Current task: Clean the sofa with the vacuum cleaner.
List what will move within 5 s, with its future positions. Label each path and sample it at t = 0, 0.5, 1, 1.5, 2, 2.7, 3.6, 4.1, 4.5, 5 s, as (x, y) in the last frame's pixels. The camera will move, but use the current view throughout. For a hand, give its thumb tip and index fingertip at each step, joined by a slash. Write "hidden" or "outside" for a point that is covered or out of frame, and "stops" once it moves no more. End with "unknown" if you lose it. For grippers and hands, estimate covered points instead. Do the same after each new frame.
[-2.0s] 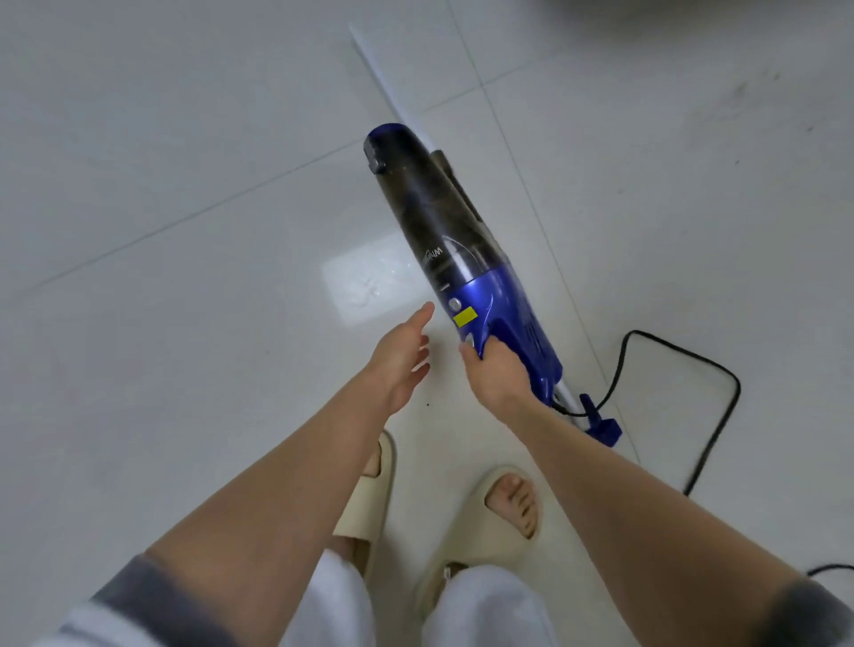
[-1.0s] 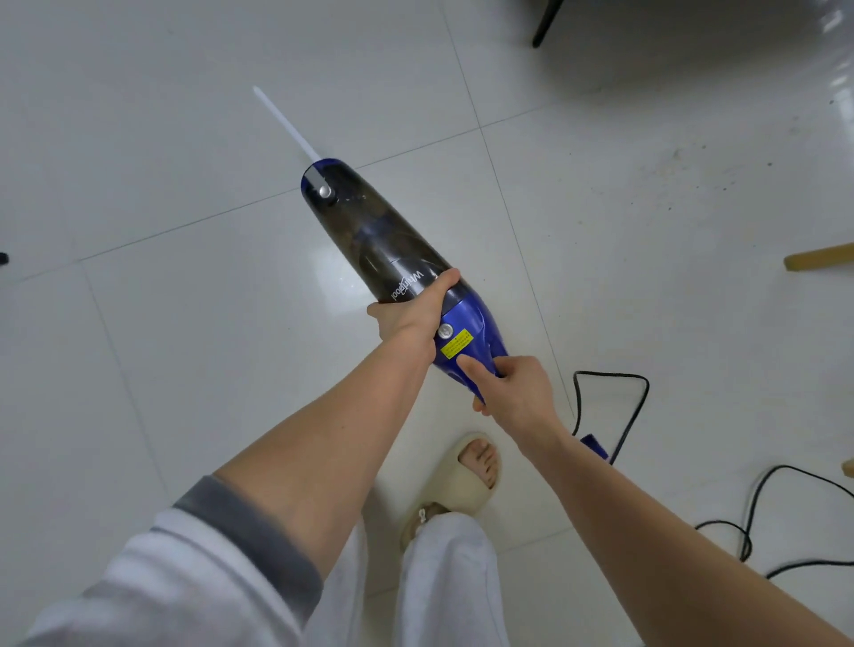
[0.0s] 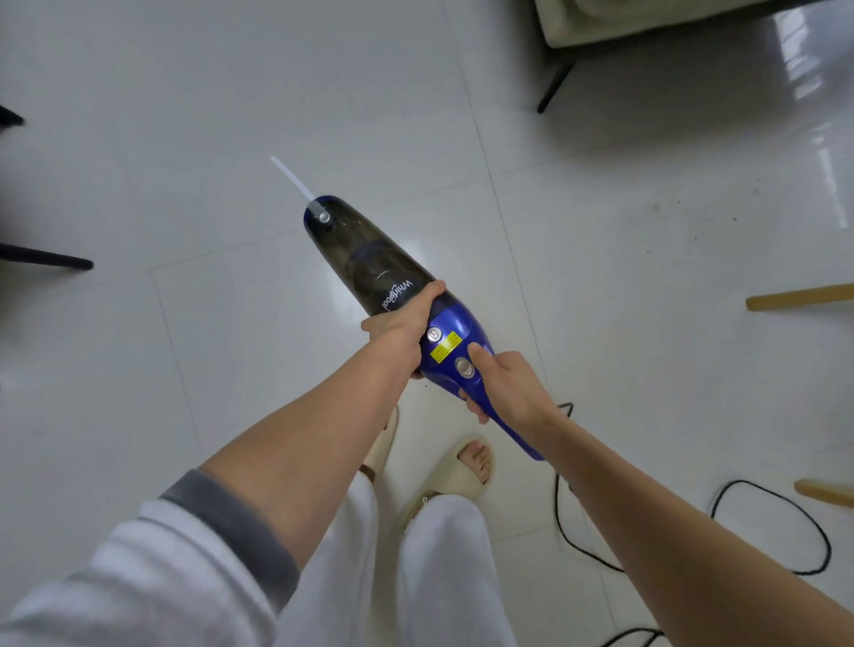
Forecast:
blue corded stick vacuum cleaner: (432, 324) outside hidden hidden hidden hidden hidden hidden hidden hidden
left hand: (450, 279)/(401, 316) outside/(214, 24) unknown
right hand: (471, 349)/(463, 385) outside/(287, 2) unknown

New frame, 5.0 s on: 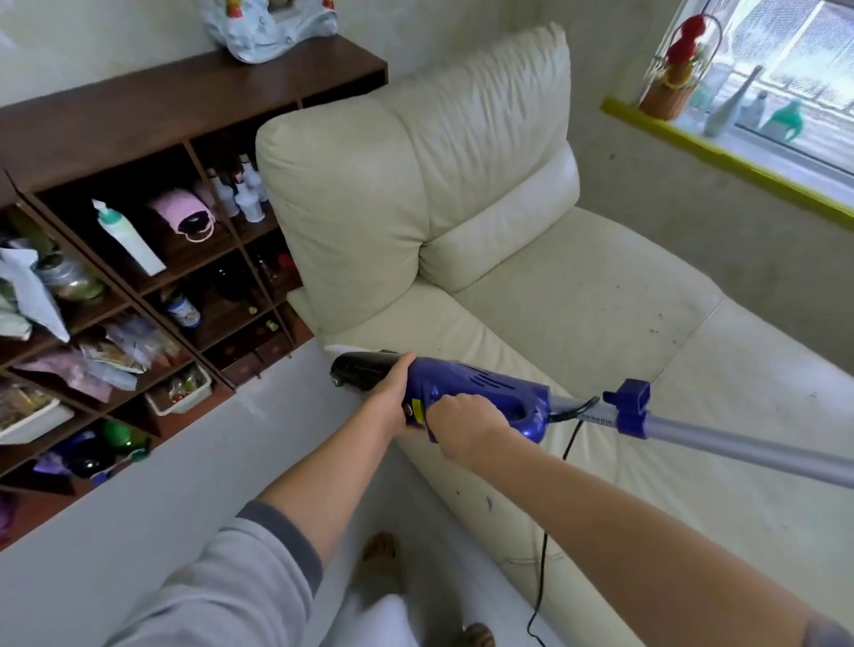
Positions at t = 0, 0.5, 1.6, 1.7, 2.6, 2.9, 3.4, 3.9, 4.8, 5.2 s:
blue corded stick vacuum cleaner: (438, 387) (443, 375) (514, 372) (527, 374) (487, 318) (477, 298) (473, 328) (491, 345) (462, 370) (460, 396)
left hand: (426, 352)/(420, 385) (432, 345)/(419, 374) (513, 341)/(478, 365) (529, 342)/(493, 367) (506, 302)/(451, 274) (492, 282)/(457, 258) (484, 308)/(465, 290) (487, 377)/(501, 323) (496, 375)/(485, 376) (492, 391)/(483, 392)
right hand: (446, 428)/(444, 423) (446, 419)/(460, 416) (513, 414)/(529, 410) (522, 418)/(539, 418) (509, 338)/(509, 344) (493, 314)/(494, 318) (486, 350)/(491, 355) (504, 375)/(506, 372) (505, 397)/(505, 391) (504, 422)/(506, 415)

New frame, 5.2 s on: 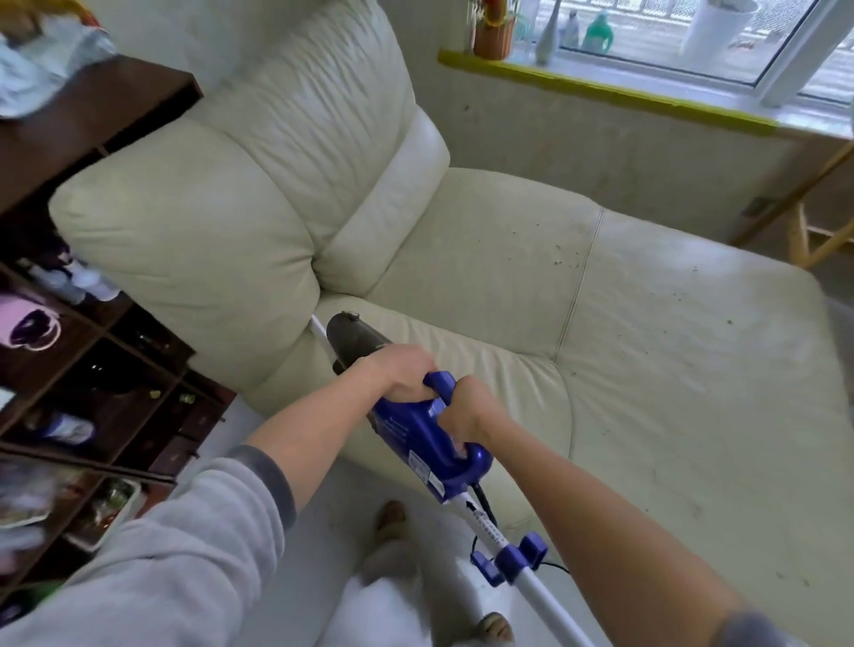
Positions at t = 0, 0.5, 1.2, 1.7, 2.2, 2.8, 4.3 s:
blue corded stick vacuum cleaner: (403, 411) (408, 448) (429, 462) (390, 385) (360, 361) (343, 360) (345, 371)
left hand: (432, 391)/(425, 395) (438, 422)/(433, 429) (459, 431)/(448, 430) (427, 362)/(419, 361) (403, 350)/(388, 350) (374, 346)/(363, 347) (379, 352)/(366, 354)
right hand: (454, 420)/(454, 411) (463, 452)/(459, 453) (482, 464)/(476, 462) (441, 386)/(434, 391) (405, 372)/(403, 366) (372, 364)/(373, 361) (383, 368)/(381, 368)

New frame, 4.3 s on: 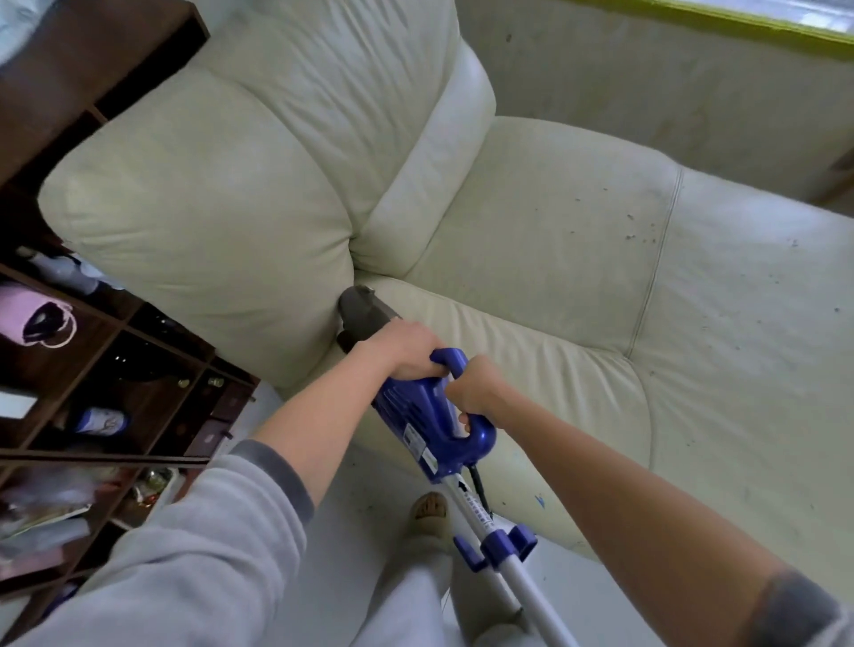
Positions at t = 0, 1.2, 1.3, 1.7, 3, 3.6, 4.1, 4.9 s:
blue corded stick vacuum cleaner: (411, 395) (488, 512) (482, 501) (480, 457) (414, 417) (412, 416) (451, 478) (477, 536)
left hand: (448, 368)/(432, 370) (519, 461)/(497, 471) (514, 451)/(492, 460) (523, 418)/(495, 423) (441, 385)/(435, 376) (437, 409)/(431, 430) (488, 464)/(453, 480) (524, 524)/(459, 527)
right hand: (459, 395)/(458, 396) (557, 515)/(557, 526) (550, 504)/(549, 516) (551, 450)/(551, 458) (458, 408)/(454, 398) (462, 430)/(466, 436) (501, 496)/(512, 496) (539, 509)/(527, 507)

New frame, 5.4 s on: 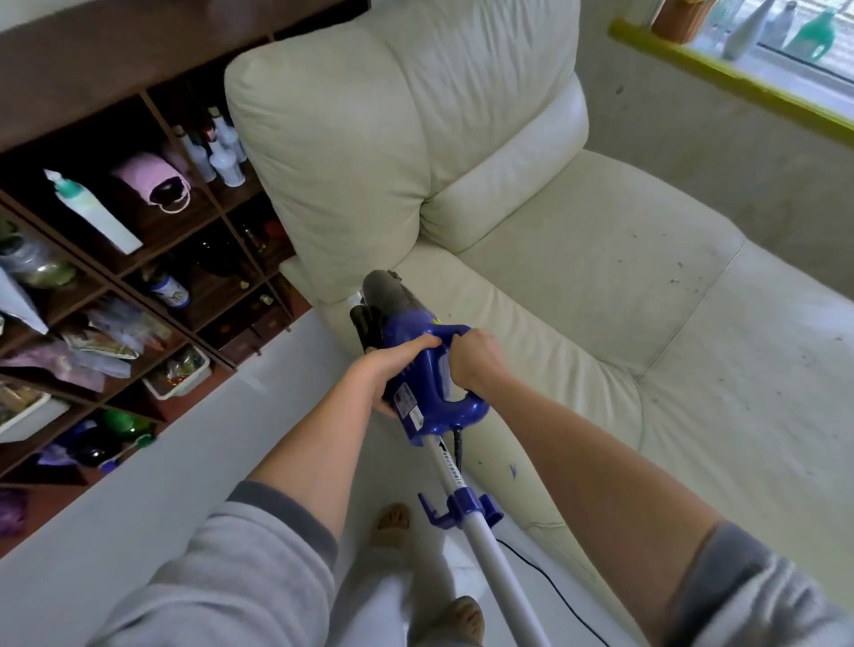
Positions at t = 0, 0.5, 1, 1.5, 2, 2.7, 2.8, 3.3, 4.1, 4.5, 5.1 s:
blue corded stick vacuum cleaner: (416, 350) (404, 348) (424, 410) (442, 433) (434, 371) (410, 336) (410, 334) (471, 367) (521, 330) (481, 293) (475, 290)
left hand: (449, 339)/(404, 364) (436, 340)/(385, 360) (461, 404)/(409, 412) (482, 430)/(426, 437) (470, 358)/(423, 382) (441, 327)/(405, 351) (441, 329)/(408, 353) (512, 357)/(465, 383) (557, 321)/(502, 350) (511, 285)/(473, 317) (504, 283)/(468, 317)
right hand: (464, 346)/(461, 363) (450, 362)/(447, 363) (474, 414)/(469, 421) (497, 444)/(501, 457) (487, 376)/(491, 385) (470, 347)/(465, 349) (467, 345)/(464, 350) (541, 375)/(546, 383) (576, 336)/(584, 337) (514, 297)/(514, 299) (516, 288)/(511, 291)

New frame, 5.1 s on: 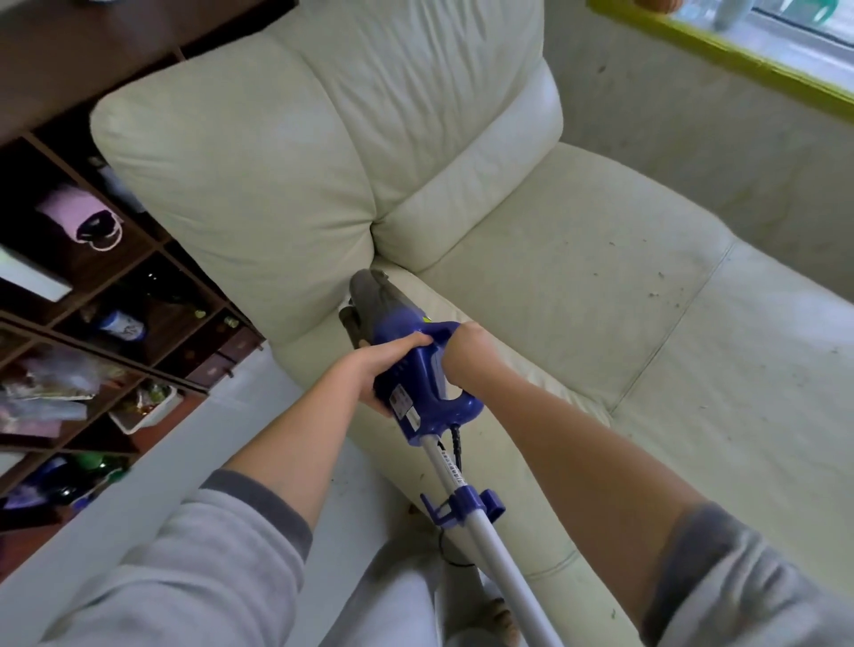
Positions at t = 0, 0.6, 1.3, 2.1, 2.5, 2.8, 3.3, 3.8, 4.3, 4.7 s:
blue corded stick vacuum cleaner: (408, 350) (483, 423) (509, 392) (460, 293) (458, 294) (458, 309) (510, 334) (510, 317) (473, 295) (477, 322)
left hand: (439, 342)/(409, 372) (520, 413)/(483, 428) (520, 349)/(500, 378) (465, 265)/(452, 295) (463, 265)/(393, 278) (468, 295)/(405, 312) (550, 305)/(451, 278) (532, 293)/(446, 256) (494, 273)/(418, 256) (500, 303)/(426, 280)
right hand: (451, 349)/(448, 349) (534, 419)/(531, 399) (534, 443)/(507, 390) (480, 321)/(455, 293) (479, 310)/(464, 293) (496, 311)/(489, 301) (546, 368)/(541, 341) (546, 351)/(535, 332) (496, 329)/(489, 311) (514, 357)/(507, 348)

